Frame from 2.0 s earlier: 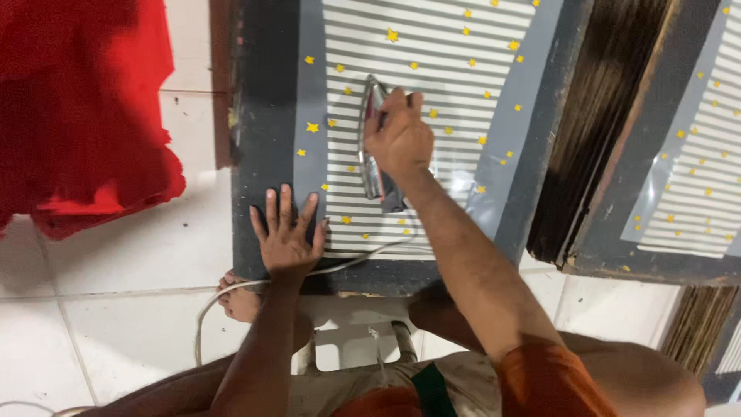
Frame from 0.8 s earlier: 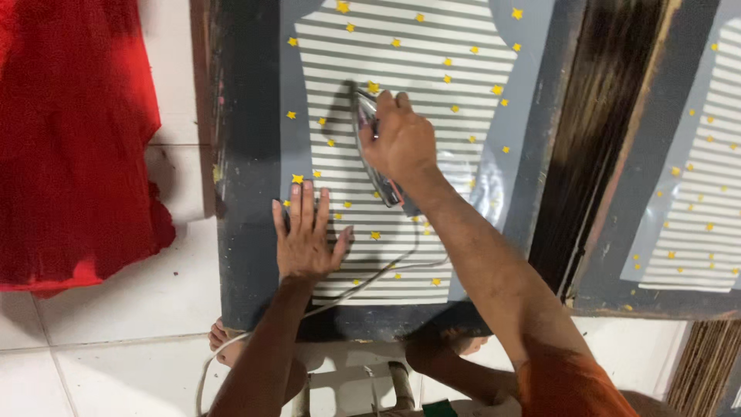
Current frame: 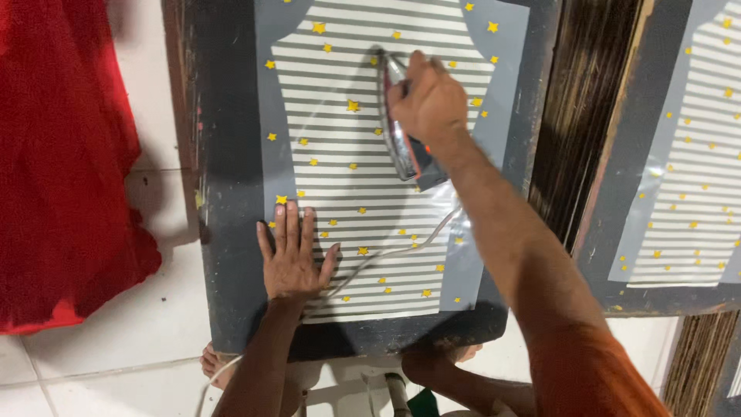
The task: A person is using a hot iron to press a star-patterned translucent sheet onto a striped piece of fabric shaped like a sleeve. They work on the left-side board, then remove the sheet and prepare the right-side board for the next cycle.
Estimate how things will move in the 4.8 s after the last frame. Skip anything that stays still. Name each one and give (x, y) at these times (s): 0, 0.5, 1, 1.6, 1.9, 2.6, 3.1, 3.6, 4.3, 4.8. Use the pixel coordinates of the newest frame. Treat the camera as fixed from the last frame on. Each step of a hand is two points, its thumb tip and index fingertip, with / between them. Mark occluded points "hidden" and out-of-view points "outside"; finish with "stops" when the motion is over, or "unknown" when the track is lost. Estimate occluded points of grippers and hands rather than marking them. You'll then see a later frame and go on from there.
chrome and dark grey corded iron: (408, 122) (473, 112) (369, 89) (336, 70) (353, 51) (465, 87) (446, 165) (394, 171) (310, 187) (314, 263)
left hand: (336, 252)/(309, 215) (339, 252)/(312, 215) (335, 251)/(306, 214) (336, 251)/(307, 214) (336, 251)/(308, 213) (336, 253)/(308, 214) (333, 258)/(309, 220) (331, 260)/(308, 223) (310, 261)/(288, 216) (295, 306)/(274, 285)
right hand: (402, 88)/(413, 84) (483, 76)/(491, 78) (363, 50)/(376, 48) (305, 5)/(334, 16) outside (481, 43)/(492, 49) (454, 135)/(462, 132) (394, 142)/(404, 134) (295, 164)/(307, 152) (299, 253)/(312, 241)

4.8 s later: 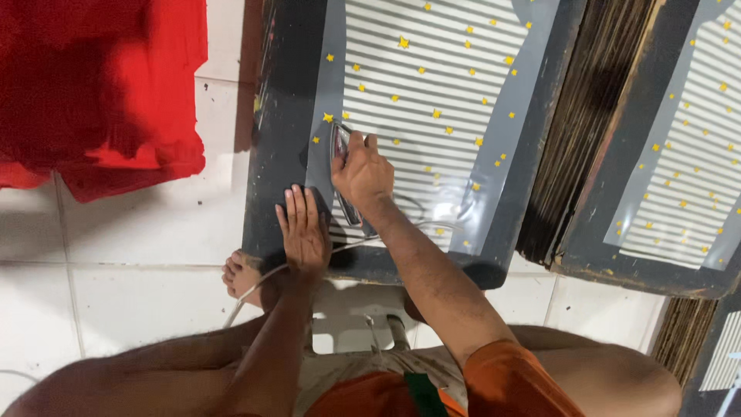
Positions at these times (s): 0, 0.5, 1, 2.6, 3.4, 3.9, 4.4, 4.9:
chrome and dark grey corded iron: (351, 177) (376, 209) (442, 214) (398, 191) (457, 202) (372, 182) (365, 184) (485, 199)
left hand: (325, 221)/(311, 196) (347, 275)/(307, 232) (344, 281)/(309, 238) (338, 253)/(293, 218) unknown
right hand: (340, 166)/(353, 157) (371, 198)/(383, 190) (445, 199)/(454, 196) (393, 181)/(403, 168) (461, 186)/(470, 185) (366, 167)/(375, 158) (354, 167)/(363, 152) (498, 178)/(524, 166)

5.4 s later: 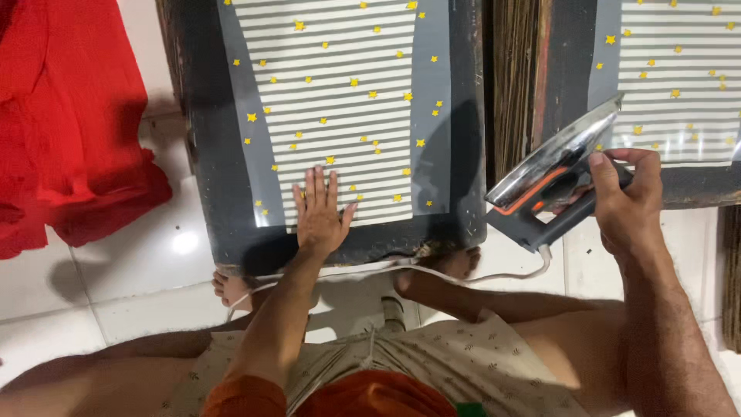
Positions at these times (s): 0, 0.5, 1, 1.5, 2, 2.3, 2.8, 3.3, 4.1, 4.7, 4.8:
chrome and dark grey corded iron: (558, 176) (564, 171) (567, 174) (549, 170) (565, 152) (560, 148) (575, 156) (586, 164) (610, 180) stops
left hand: (355, 209)/(333, 176) (389, 225)/(373, 185) (392, 231)/(380, 192) (305, 235)/(278, 216) (279, 220)/(258, 228) (298, 223)/(266, 204) (354, 221)/(323, 191) (417, 224)/(415, 205) (423, 218)/(432, 211) (421, 214)/(420, 207) (421, 215)/(420, 208)
right hand: (596, 160)/(612, 159) (594, 158)/(609, 155) (601, 154)/(615, 148) (589, 126)/(578, 169) (620, 118)/(616, 116) (614, 112)/(615, 108) (622, 136)/(632, 130) (624, 150)/(639, 141) (632, 165)/(646, 153) (627, 162)/(643, 148) (627, 162)/(643, 147)

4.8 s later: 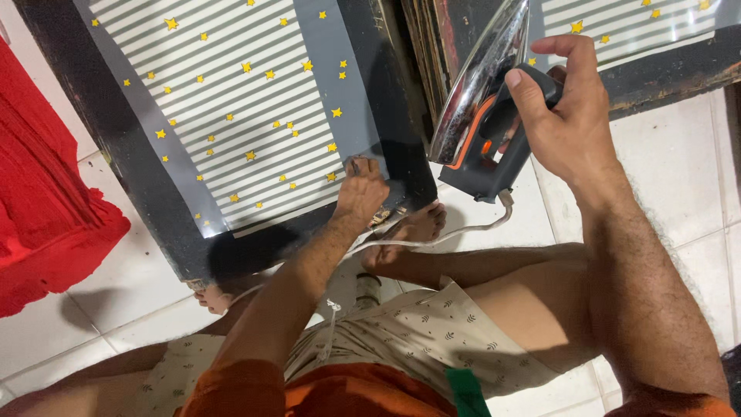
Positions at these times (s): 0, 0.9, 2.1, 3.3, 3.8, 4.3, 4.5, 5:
chrome and dark grey corded iron: (486, 114) (468, 120) (303, 149) (269, 175) (287, 177) (301, 172) (302, 164) (301, 161)
left hand: (371, 188)/(370, 181) (330, 160)/(328, 160) (236, 220)/(203, 206) (231, 204)/(203, 183) (317, 196)/(294, 184) (338, 187)/(307, 181) (339, 178)/(309, 176) (339, 175)/(311, 174)
right hand: (518, 83)/(538, 59) (494, 90)/(514, 64) (309, 148)/(315, 131) (303, 138)/(328, 104) (528, 60)/(540, 11) (558, 71)/(580, 12) (546, 81)/(569, 14) (538, 67)/(559, 4)

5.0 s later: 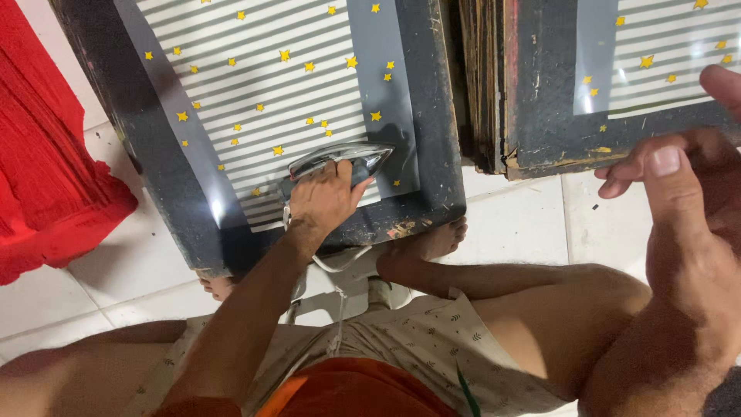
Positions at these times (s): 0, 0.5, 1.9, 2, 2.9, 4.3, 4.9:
chrome and dark grey corded iron: (336, 168) (335, 167) (254, 202) (247, 204) (208, 181) (179, 166) (182, 116)
left hand: (373, 186)/(343, 181) (373, 188)/(343, 178) (161, 369)/(158, 362) (135, 350)/(146, 343) (133, 310)/(135, 310) (102, 321)/(117, 323) (84, 322)/(94, 321)
right hand: (668, 153)/(703, 85) (531, 165)/(545, 114) (248, 227)/(265, 206) (242, 231)/(260, 210) (205, 208)/(215, 187) (180, 186)/(197, 168) (185, 130)/(200, 108)

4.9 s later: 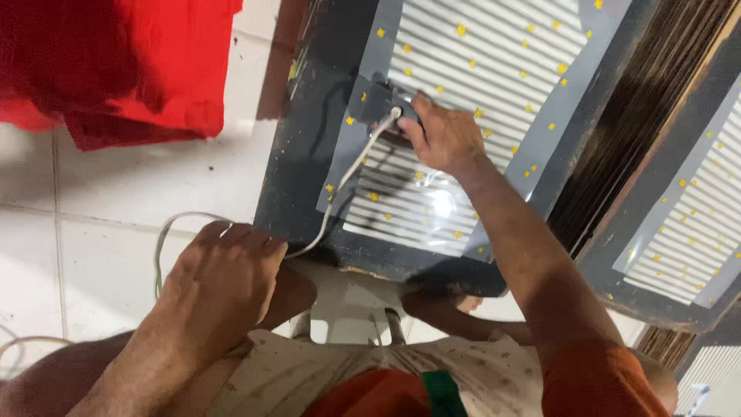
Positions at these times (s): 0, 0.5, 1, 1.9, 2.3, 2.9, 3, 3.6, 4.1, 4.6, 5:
chrome and dark grey corded iron: (415, 118) (414, 121) (411, 120) (425, 160) (458, 164) (445, 165) (447, 165) (473, 197) (478, 202) (514, 138) (509, 138)
right hand: (405, 129)/(419, 117) (405, 123)/(420, 116) (399, 126)/(414, 118) (611, 243)/(607, 222) (637, 278)/(633, 257) (652, 297)/(646, 269) (649, 300)/(646, 270) (676, 324)/(667, 291) (664, 335)/(658, 300) (655, 317)/(645, 286) (646, 303)/(635, 275)

